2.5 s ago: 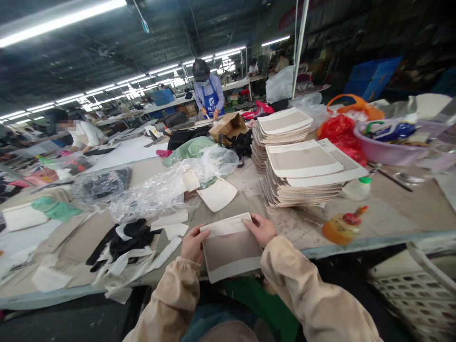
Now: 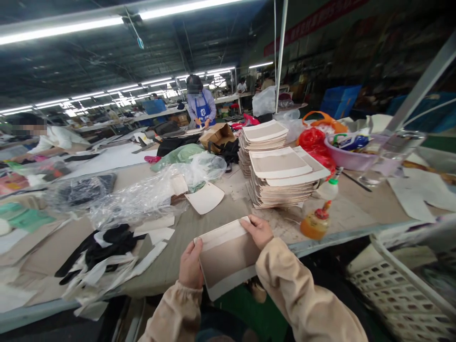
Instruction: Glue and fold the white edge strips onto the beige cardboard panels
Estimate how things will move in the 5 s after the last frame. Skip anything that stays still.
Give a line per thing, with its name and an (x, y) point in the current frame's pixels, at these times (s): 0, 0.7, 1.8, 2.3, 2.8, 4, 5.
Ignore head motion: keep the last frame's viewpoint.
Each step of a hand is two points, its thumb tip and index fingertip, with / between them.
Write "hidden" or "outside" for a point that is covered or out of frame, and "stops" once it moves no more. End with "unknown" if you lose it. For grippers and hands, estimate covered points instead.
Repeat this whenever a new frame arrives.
beige panel with white edge strips: (229, 256) (218, 308) outside outside outside outside outside
left hand: (203, 238)/(206, 237) (186, 265)/(191, 274) (171, 332)/outside outside/(182, 334) outside/(180, 339) (166, 332)/(174, 336) (169, 341)/outside
right hand: (242, 221)/(243, 227) (236, 255)/(239, 262) (233, 313)/(233, 316) (224, 319)/(232, 313) (225, 323)/(233, 316) (222, 326)/(229, 313) (226, 324)/(230, 314)

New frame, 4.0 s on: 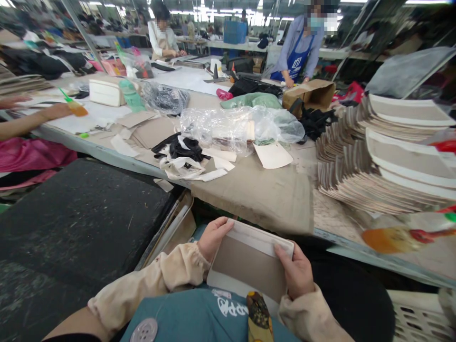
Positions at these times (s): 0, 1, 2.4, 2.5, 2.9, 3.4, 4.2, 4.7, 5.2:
left hand: (236, 222)/(234, 228) (228, 228)/(233, 233) (228, 229)/(233, 232) (229, 229)/(233, 232) (231, 226)/(234, 231) (236, 230)/(235, 230) stops

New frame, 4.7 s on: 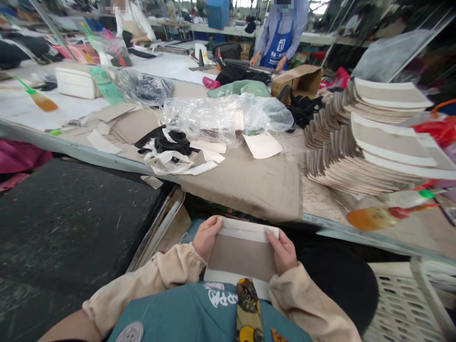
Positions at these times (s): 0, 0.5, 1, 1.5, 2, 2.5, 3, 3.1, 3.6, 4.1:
right hand: (269, 232)/(265, 230) (264, 233)/(262, 233) (261, 231)/(258, 230) (262, 230)/(259, 230) (262, 230)/(259, 230) (259, 232)/(257, 233) (259, 232)/(256, 232) (259, 232)/(256, 232) (268, 232)/(264, 229) (284, 240)/(279, 235)

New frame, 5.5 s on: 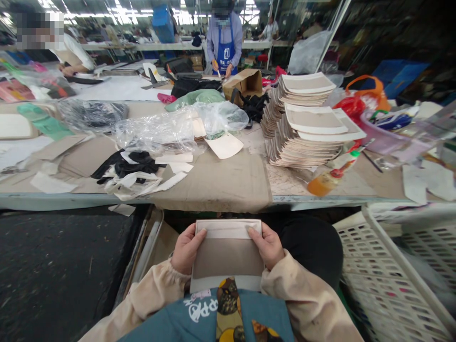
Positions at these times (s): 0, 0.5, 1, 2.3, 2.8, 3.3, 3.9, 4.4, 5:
right hand: (250, 229)/(246, 223) (254, 227)/(248, 227) (255, 226)/(249, 227) (245, 228)/(244, 232) (243, 228)/(243, 232) (245, 228)/(243, 232) (249, 228)/(246, 229) (245, 224)/(245, 222) (252, 219)/(251, 223)

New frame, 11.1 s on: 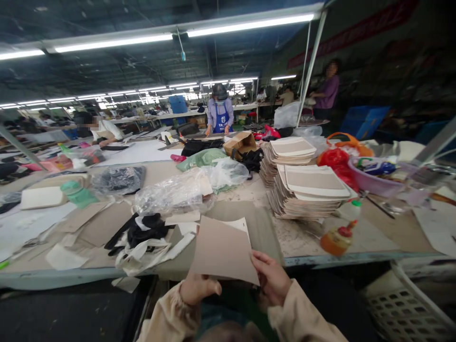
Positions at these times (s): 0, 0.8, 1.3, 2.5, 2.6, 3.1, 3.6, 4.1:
white backing sheet: (238, 228) (232, 249) (229, 262) stops
plain beige cardboard panel: (223, 252) (237, 244) (231, 254) (229, 248) stops
right hand: (250, 262)/(244, 257) (264, 245)/(258, 242) (258, 251)/(252, 246) (249, 247)/(250, 247) stops

